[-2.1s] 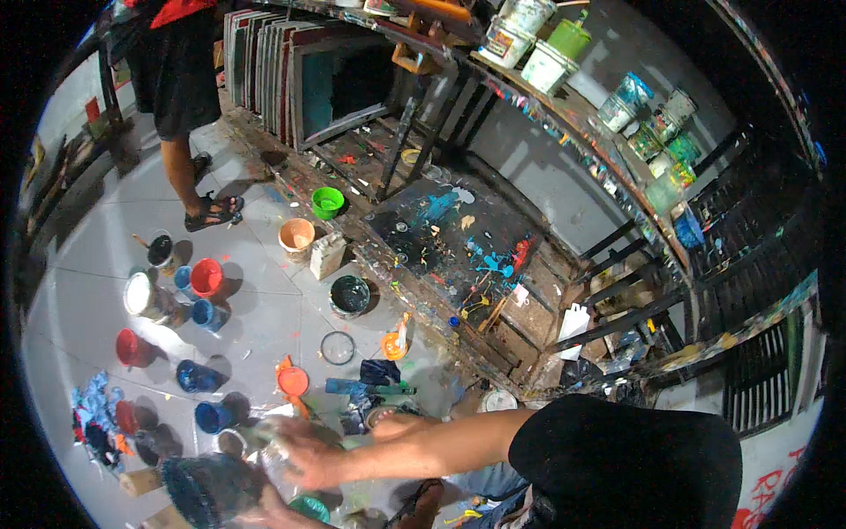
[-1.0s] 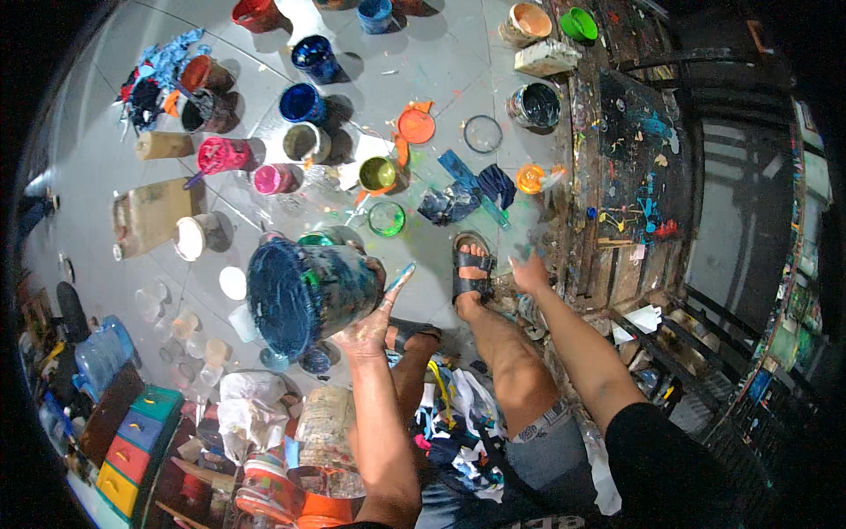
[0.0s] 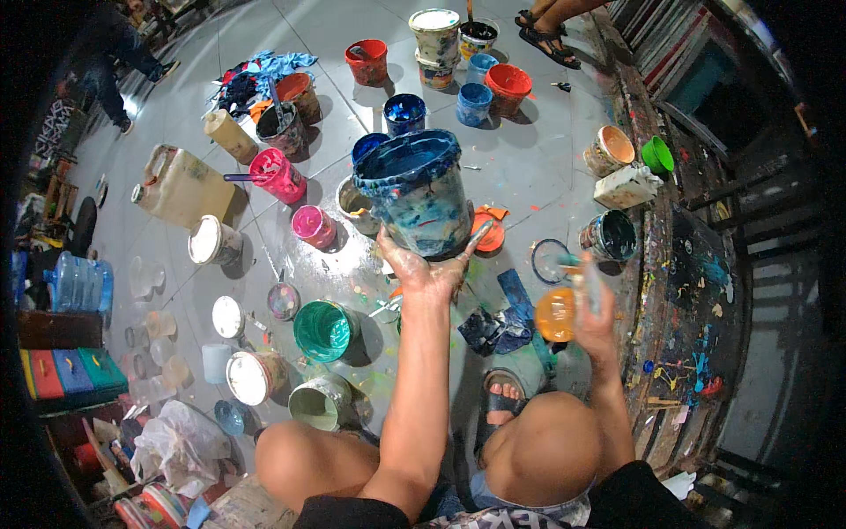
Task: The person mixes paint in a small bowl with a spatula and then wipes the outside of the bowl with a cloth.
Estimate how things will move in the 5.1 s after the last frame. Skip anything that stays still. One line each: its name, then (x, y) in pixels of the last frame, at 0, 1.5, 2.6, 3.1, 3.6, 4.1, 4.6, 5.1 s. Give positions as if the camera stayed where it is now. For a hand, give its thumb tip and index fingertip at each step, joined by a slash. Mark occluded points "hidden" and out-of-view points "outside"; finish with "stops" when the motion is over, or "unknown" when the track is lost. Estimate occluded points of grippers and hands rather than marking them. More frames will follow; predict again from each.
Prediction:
blue paint-stained bucket: (416, 193) (447, 184) (461, 352) (398, 228) (398, 225) (377, 234) (443, 223) (421, 214)
orange spray bottle: (562, 309) (514, 404) (640, 336) (614, 314) (614, 336) stops
dark paint-stained rag: (494, 331) (494, 331) (494, 331) (494, 331) (494, 331) (500, 313) (535, 203) (515, 201)
left hand: (387, 219)/(427, 192) (368, 219)/(390, 180) (429, 307)/(466, 290) (390, 237)/(437, 209) (372, 243)/(413, 213) (334, 265)/(371, 219) (382, 270)/(417, 206) (375, 267)/(405, 210)
right hand: (576, 286)/(581, 259) (478, 321)/(490, 300) (579, 292)/(569, 294) (627, 289)/(637, 277) (582, 348)/(607, 355) (499, 328)/(511, 322) (521, 233)/(522, 202) (499, 234)/(501, 195)

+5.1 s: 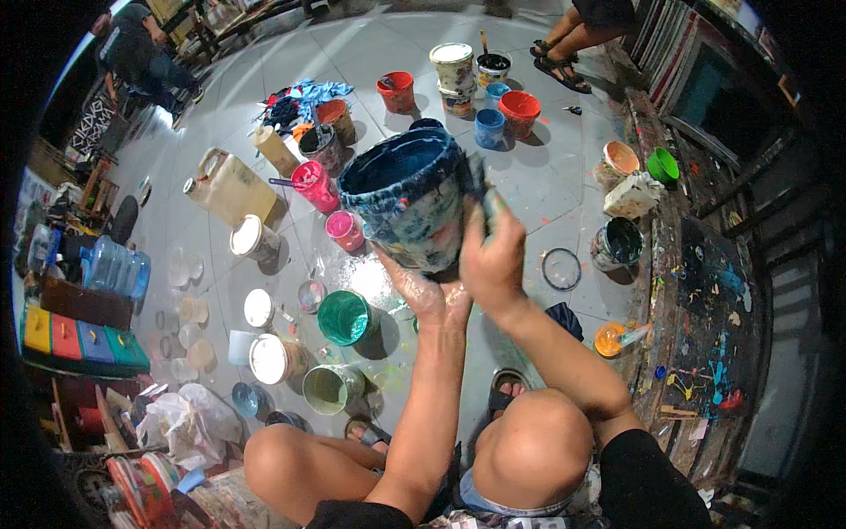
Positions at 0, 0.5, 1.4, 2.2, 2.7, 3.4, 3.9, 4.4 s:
blue paint-stained bucket: (410, 201) (418, 187) (387, 186) (380, 187) (402, 195) (428, 203) (464, 182) (422, 179)
dark paint-stained rag: (476, 183) (492, 170) (457, 192) (407, 235) (472, 168) (495, 198) (539, 201) (489, 201)
left hand: (373, 238)/(399, 200) (379, 234)/(403, 192) (352, 234)/(377, 193) (347, 240)/(366, 197) (365, 241)/(404, 193) (374, 225)/(396, 205) (486, 242)/(408, 188) (453, 237)/(411, 193)
right hand: (464, 207)/(468, 181) (486, 192)/(485, 160) (457, 217)/(450, 190) (426, 257)/(424, 218) (474, 156)/(469, 138) (488, 216)/(481, 199) (524, 215)/(523, 193) (475, 230)/(488, 178)

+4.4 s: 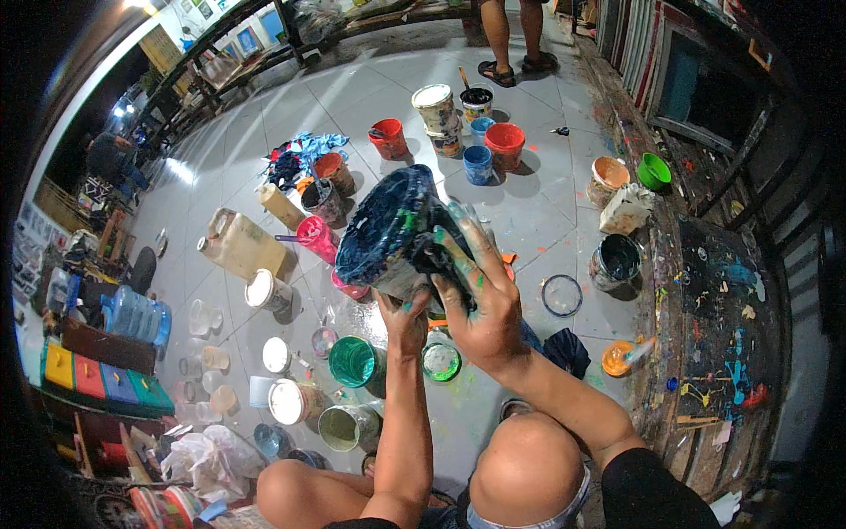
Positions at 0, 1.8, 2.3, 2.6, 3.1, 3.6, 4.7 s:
blue paint-stained bucket: (397, 235) (406, 258) (400, 257) (393, 258) (393, 262) (387, 261) (383, 257)
dark paint-stained rag: (444, 254) (467, 214) (460, 251) (432, 268) (501, 236) (433, 228) (404, 285)
left hand: (427, 286)/(390, 248) (440, 286)/(387, 253) (445, 286)/(367, 261) (437, 282)/(366, 259) (416, 285)/(382, 261) (417, 290)/(383, 261) (417, 287)/(367, 262)
right hand: (439, 281)/(442, 232) (461, 233)/(454, 224) (458, 256)/(455, 229) (457, 282)/(437, 252) (513, 229)/(496, 217) (447, 247)/(451, 221) (403, 286)/(411, 268)

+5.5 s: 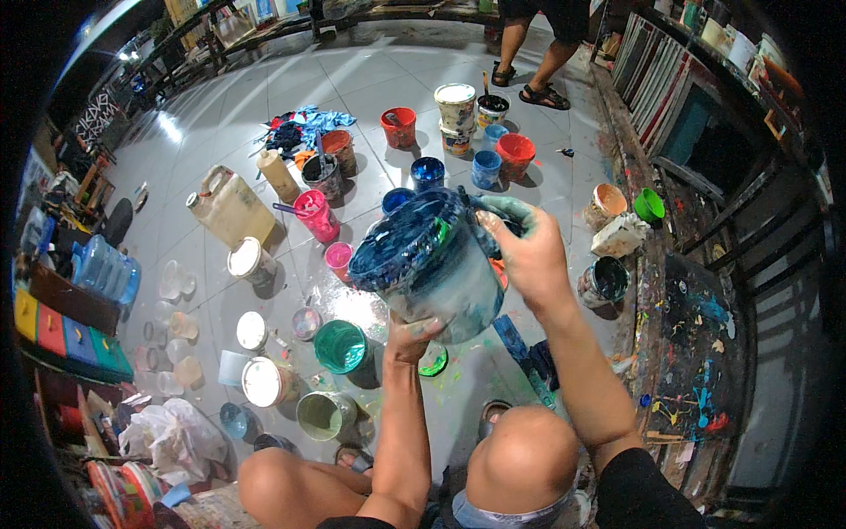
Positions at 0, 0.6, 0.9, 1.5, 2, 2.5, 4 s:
blue paint-stained bucket: (428, 264) (420, 261) (408, 259) (420, 261) (463, 229) (436, 260) (399, 253)
dark paint-stained rag: (489, 222) (486, 230) (486, 246) (484, 251) (523, 249) (507, 260) (481, 255)
left hand: (437, 323)/(421, 266) (427, 300)/(405, 258) (426, 307)/(407, 257) (423, 315)/(409, 259) (469, 280)/(428, 234) (453, 318)/(437, 266) (429, 288)/(391, 256)
right hand: (477, 221)/(474, 213) (477, 248)/(481, 230) (478, 261)/(477, 244) (491, 257)/(479, 248) (520, 256)/(512, 237) (498, 236)/(490, 240) (469, 272)/(481, 252)

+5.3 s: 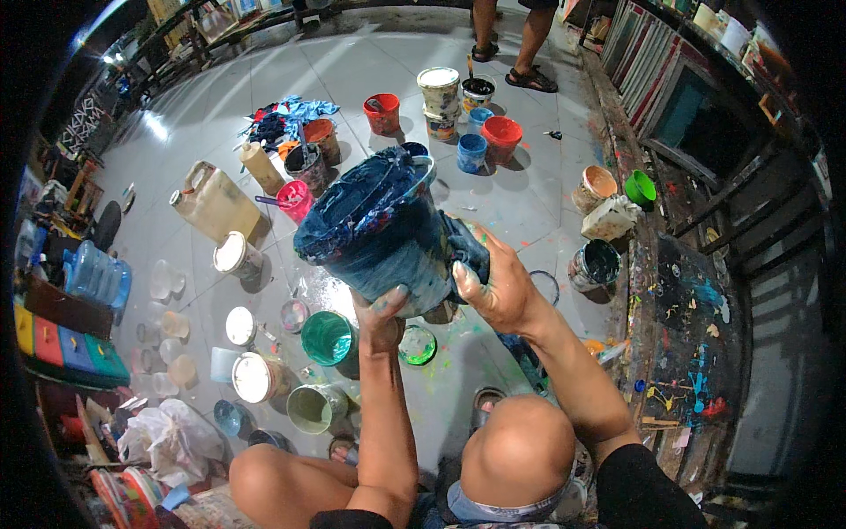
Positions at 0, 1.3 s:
blue paint-stained bucket: (379, 235) (433, 237)
dark paint-stained rag: (465, 254) (520, 273)
left hand: (401, 292)/(375, 240) (432, 291)/(431, 244)
right hand: (453, 273)/(449, 228) (506, 273)/(509, 226)

